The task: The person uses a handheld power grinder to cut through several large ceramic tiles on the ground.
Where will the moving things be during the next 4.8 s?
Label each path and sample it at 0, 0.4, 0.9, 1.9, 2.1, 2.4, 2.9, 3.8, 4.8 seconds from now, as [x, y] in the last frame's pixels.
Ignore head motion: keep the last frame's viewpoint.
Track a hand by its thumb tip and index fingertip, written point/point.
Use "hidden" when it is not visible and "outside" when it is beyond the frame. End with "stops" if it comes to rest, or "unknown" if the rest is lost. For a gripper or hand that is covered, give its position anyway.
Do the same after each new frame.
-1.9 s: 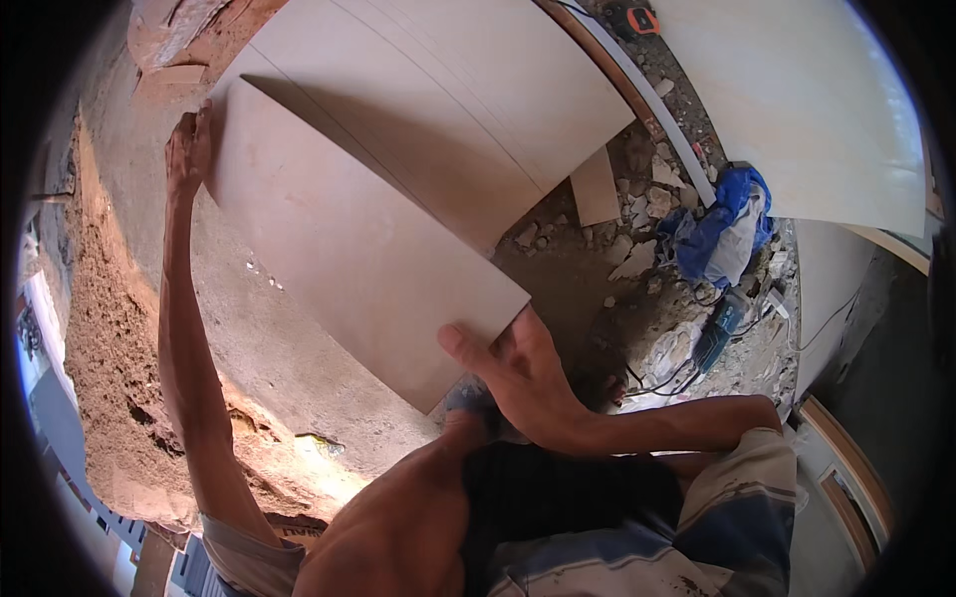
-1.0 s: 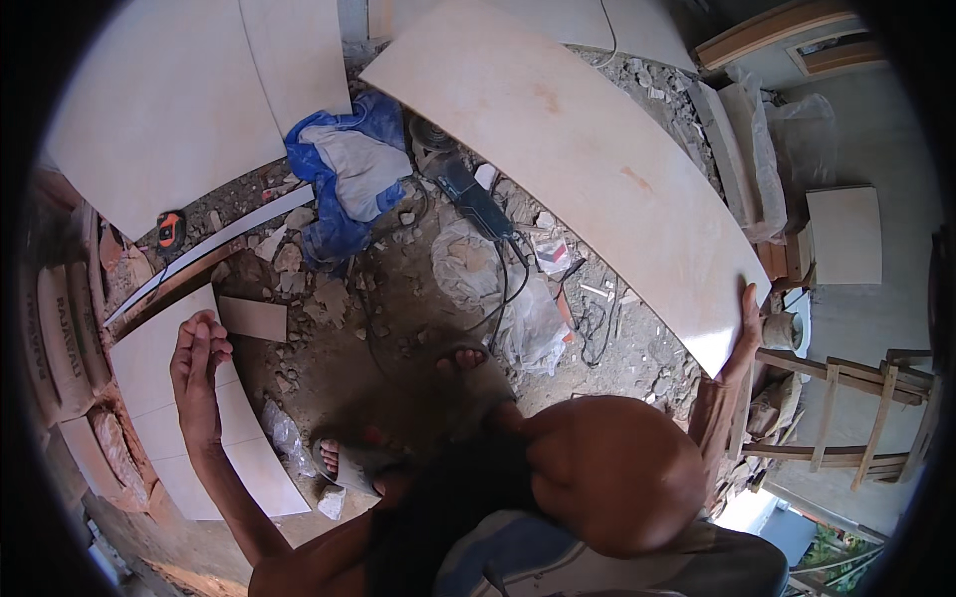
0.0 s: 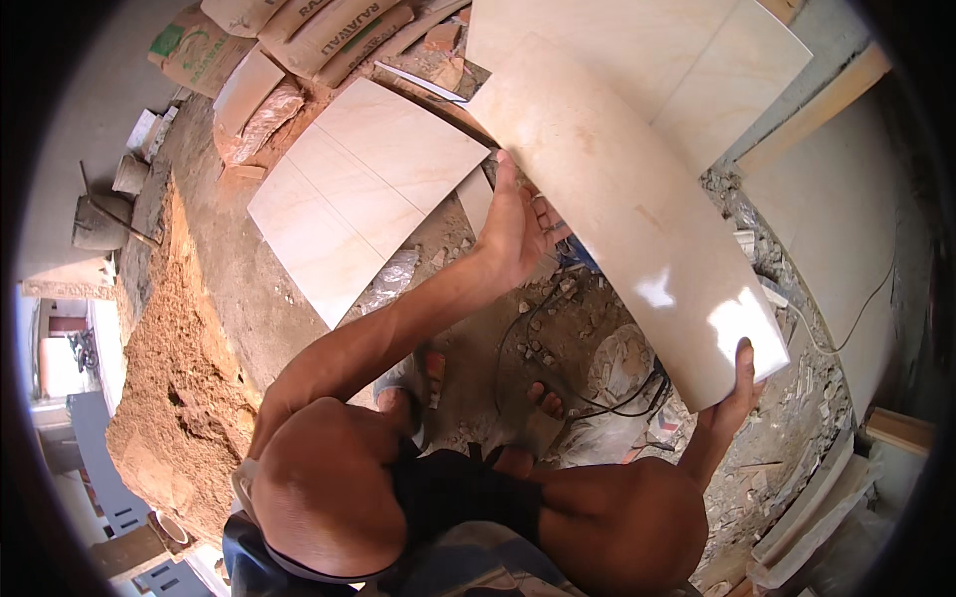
narrow cream ceramic tile strip: [635, 216] [546, 137] [567, 86] hidden hidden hidden hidden [497, 70] [497, 70]
blue corded angle grinder: [712, 313] [712, 313] [712, 313] [712, 313] [675, 292] [701, 310] [913, 362] [240, 196] [230, 211]
orange and black tape measure: [503, 87] [500, 88] [498, 90] [488, 97] stops
left hand: [512, 150]/[552, 171] [437, 84]/[474, 95] [508, 107]/[484, 85] [578, 274]/[587, 249] [583, 240]/[588, 230] [589, 232]/[588, 206] [554, 329]/[559, 305] [260, 225]/[325, 198] [262, 246]/[277, 256]
right hand: [748, 345]/[753, 322] [619, 169]/[621, 152] [580, 76]/[595, 69] [663, 272]/[701, 266] [666, 325]/[695, 336] [696, 333]/[699, 344] unknown

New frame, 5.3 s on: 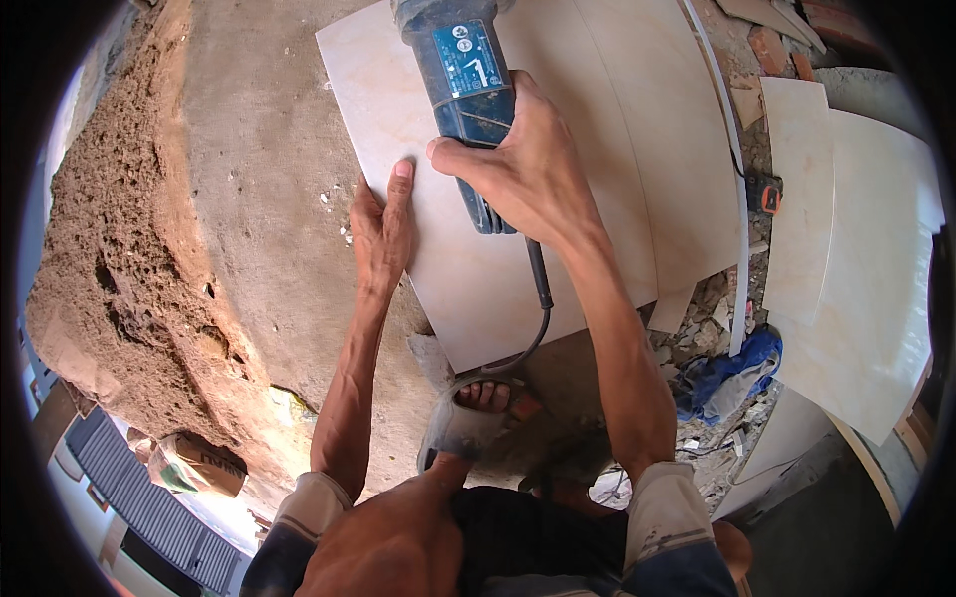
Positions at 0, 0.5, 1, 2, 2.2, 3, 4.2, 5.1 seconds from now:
blue corded angle grinder: [463, 67] [451, 40] [447, 25] stops
left hand: [406, 162]/[396, 167] [410, 162]/[396, 168] [382, 102]/[366, 117] [425, 1]/[411, 13] [429, 4]/[422, 15] [424, 6]/[419, 20] [403, 150]/[382, 167] [408, 171]/[400, 182]
right hand: [434, 160]/[486, 118] [426, 80]/[483, 49] [422, 80]/[471, 56] [418, 69]/[463, 52] [417, 67]/[462, 53] [411, 54]/[462, 52] [423, 57]/[472, 56] [426, 64]/[460, 79]

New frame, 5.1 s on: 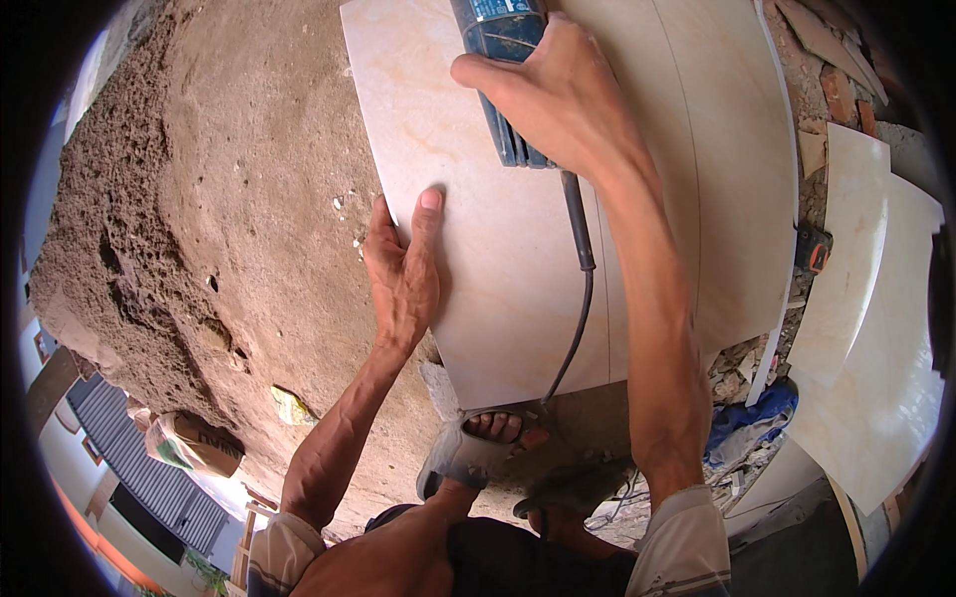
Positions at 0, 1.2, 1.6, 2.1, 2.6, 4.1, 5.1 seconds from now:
blue corded angle grinder: [499, 15] [506, 21] [510, 41] [517, 56] [518, 59] [522, 73] [531, 112]
right hand: [468, 63]/[510, 85] [470, 69]/[521, 88] [473, 73]/[530, 99] [486, 131]/[530, 133] [489, 134]/[534, 129] [493, 141]/[532, 168] [501, 187]/[543, 178]

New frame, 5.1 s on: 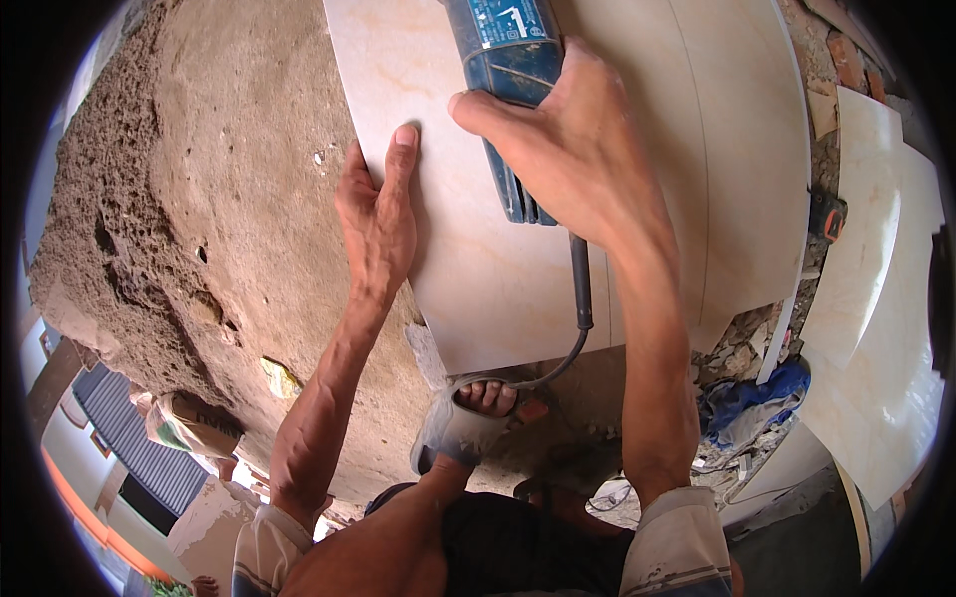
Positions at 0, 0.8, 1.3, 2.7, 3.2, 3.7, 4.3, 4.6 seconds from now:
blue corded angle grinder: [505, 36] [517, 65] [524, 89] [541, 157] [548, 181] [552, 205] [554, 226] [556, 236]
left hand: [408, 127]/[406, 131] [405, 131]/[405, 141] [403, 135]/[403, 153] [410, 179]/[405, 173] [416, 204]/[411, 191] [418, 233]/[418, 217] [419, 241]/[419, 225] [420, 241]/[419, 226]
right hand: [473, 113]/[525, 109] [484, 152]/[544, 143] [498, 179]/[549, 162] [518, 246]/[559, 217] [518, 272]/[563, 230] [524, 290]/[563, 252] [522, 306]/[560, 267] [524, 316]/[562, 275]

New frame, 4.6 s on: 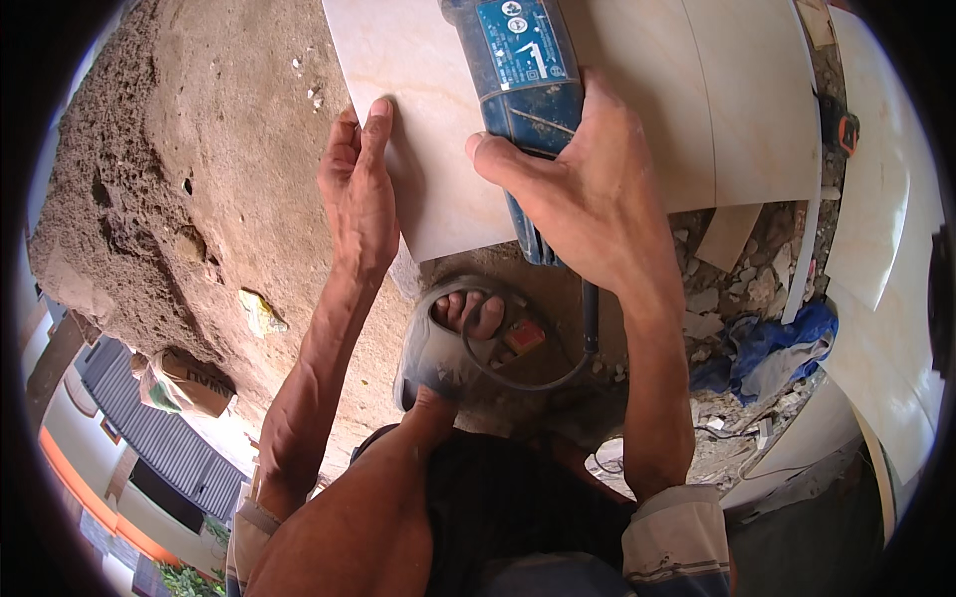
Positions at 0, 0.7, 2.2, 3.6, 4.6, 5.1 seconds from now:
blue corded angle grinder: [517, 63] [525, 93] [542, 157] [558, 212] [564, 240] [566, 256]
left hand: [381, 107]/[388, 108] [381, 105]/[387, 105] [383, 105]/[386, 99] [380, 100]/[384, 91] [376, 95]/[378, 81] [377, 91]/[390, 84]
right hand: [484, 147]/[535, 121] [495, 179]/[541, 147] [516, 244]/[560, 198] [522, 293]/[563, 245] [531, 321]/[575, 261] [538, 328]/[572, 279]

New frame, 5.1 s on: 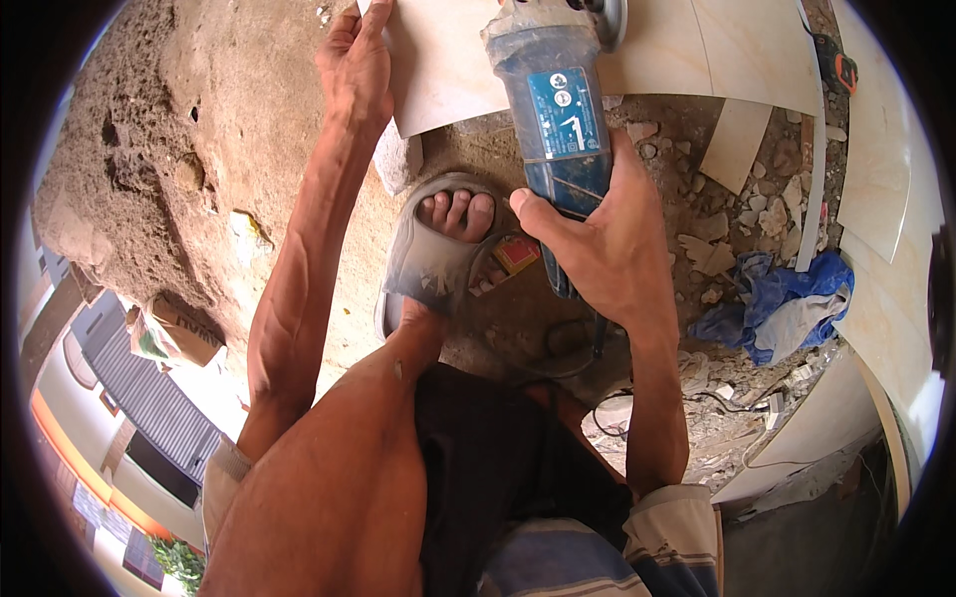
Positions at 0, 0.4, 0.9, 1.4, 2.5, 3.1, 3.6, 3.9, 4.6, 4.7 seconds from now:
blue corded angle grinder: [556, 119] [560, 133] [567, 155] [571, 175] [581, 246] outside hidden hidden hidden hidden
left hand: outside outside outside outside outside/[388, 4] outside/[400, 22] [392, 5]/[401, 33] stops
right hand: [526, 192]/[565, 152] [529, 206]/[570, 170] [536, 228]/[575, 188] [537, 251]/[583, 200] [556, 317]/[594, 273] outside outside outside stops

